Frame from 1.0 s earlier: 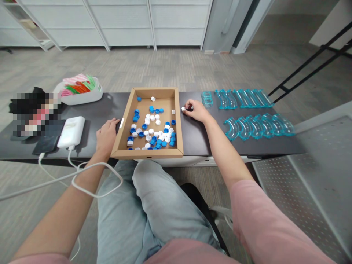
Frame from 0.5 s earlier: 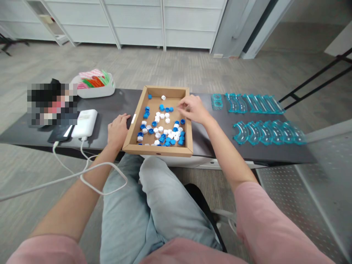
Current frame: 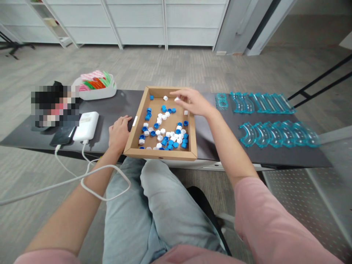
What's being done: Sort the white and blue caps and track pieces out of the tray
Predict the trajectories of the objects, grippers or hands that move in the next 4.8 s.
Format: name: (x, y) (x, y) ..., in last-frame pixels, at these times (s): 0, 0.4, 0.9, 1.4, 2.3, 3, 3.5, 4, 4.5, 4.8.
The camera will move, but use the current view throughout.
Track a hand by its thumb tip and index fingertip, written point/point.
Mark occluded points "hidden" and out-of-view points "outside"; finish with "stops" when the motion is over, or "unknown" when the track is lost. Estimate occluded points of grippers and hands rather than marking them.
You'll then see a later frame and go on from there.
white cap: (177, 99) (205, 98) (201, 105) (200, 107) (200, 106) (196, 104) (192, 104) stops
white cap: hidden hidden hidden hidden hidden hidden hidden (161, 113) (204, 98) (200, 103)
right hand: (174, 105)/(171, 101) (197, 99)/(200, 99) (195, 107)/(197, 104) (194, 112)/(196, 107) (194, 112)/(194, 108) (192, 112)/(189, 104) (194, 103)/(192, 102) (162, 116)/(160, 113) (200, 98)/(200, 97) (198, 105)/(202, 105)

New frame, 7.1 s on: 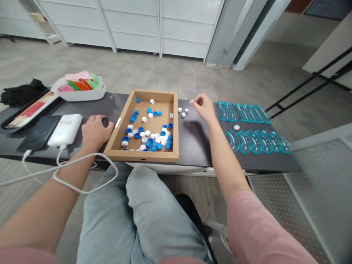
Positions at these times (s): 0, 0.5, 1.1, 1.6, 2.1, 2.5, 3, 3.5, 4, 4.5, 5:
white cap: (191, 102) (188, 113) stops
white cap: (237, 128) (237, 128) (248, 126) (222, 116) (194, 105) (194, 110) (195, 109) (192, 108) (193, 109) (190, 112) (190, 112)
right hand: (191, 102)/(195, 101) (192, 108)/(190, 103) (249, 125)/(250, 125) (239, 114)/(234, 113) (193, 107)/(194, 108) (194, 107)/(195, 109) (196, 110)/(194, 109) (192, 107)/(191, 108) (192, 108)/(192, 109) (193, 106)/(193, 109) (166, 128)/(161, 127)

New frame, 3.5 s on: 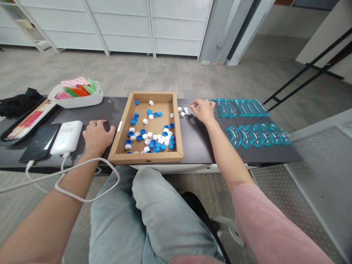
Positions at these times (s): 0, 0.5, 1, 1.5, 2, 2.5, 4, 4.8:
blue cap: hidden hidden hidden (164, 126) (175, 114) (184, 133) stops
right hand: (191, 106)/(190, 106) (190, 107)/(191, 108) (192, 104)/(192, 107) (167, 128)/(162, 128) (177, 117)/(172, 114) (190, 124)/(190, 125) (186, 125)/(180, 122) (190, 120)/(185, 119)

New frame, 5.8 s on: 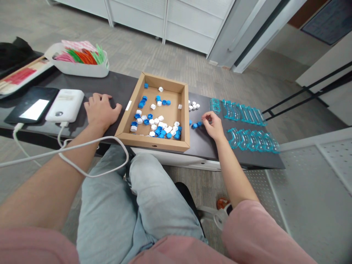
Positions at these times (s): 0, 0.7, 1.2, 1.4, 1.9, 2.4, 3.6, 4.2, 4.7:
blue cap: hidden (163, 128) (198, 111) (206, 125) (193, 130) stops
white cap: hidden hidden hidden hidden hidden (155, 121) (195, 110) (192, 109) (192, 109)
right hand: (201, 119)/(201, 119) (163, 130)/(157, 129) (195, 115)/(195, 112) (202, 127)/(203, 123) (200, 129)/(199, 124) (157, 125)/(154, 126) (193, 114)/(196, 111) (195, 110)/(196, 108) (162, 113)/(158, 111)

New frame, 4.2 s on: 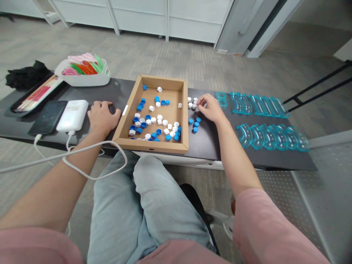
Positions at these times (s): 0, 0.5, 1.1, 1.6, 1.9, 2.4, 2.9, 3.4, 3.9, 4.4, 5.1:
white cap: hidden hidden (174, 94) (201, 95) (198, 102) (192, 102) hidden hidden hidden hidden hidden
white cap: (151, 109) (151, 109) (151, 109) (151, 109) (151, 109) (151, 109) (151, 109) (151, 109) (199, 99) (201, 107) (201, 107)
right hand: (197, 108)/(198, 105) (161, 114)/(157, 113) (170, 99)/(168, 95) (197, 96)/(199, 94) (193, 98)/(195, 95) (186, 107)/(185, 98) (190, 95)/(191, 91) (153, 110)/(148, 110) (196, 102)/(199, 98) (199, 105)/(201, 103) (158, 124)/(155, 123)

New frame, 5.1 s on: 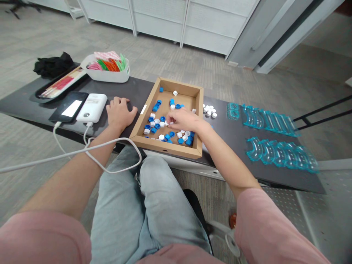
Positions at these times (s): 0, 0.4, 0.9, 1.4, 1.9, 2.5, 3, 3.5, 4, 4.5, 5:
white cap: (168, 122) (212, 101) (217, 111) stops
white cap: (166, 122) (166, 122) (166, 122) (166, 122) (166, 122) (222, 102) (216, 108) stops
white cap: hidden hidden (178, 126) (178, 126) (178, 126) (178, 126) (178, 126) (178, 126) (216, 99) (221, 109) (225, 114)
right hand: (170, 126)/(168, 124) (208, 101)/(206, 102) (216, 111)/(218, 111) (219, 107)/(221, 108) (168, 123)/(167, 121) (219, 102)/(221, 100) (219, 105)/(220, 102) (179, 122)/(179, 118) (211, 102)/(206, 100) (220, 109)/(222, 109) (225, 101)/(223, 99)

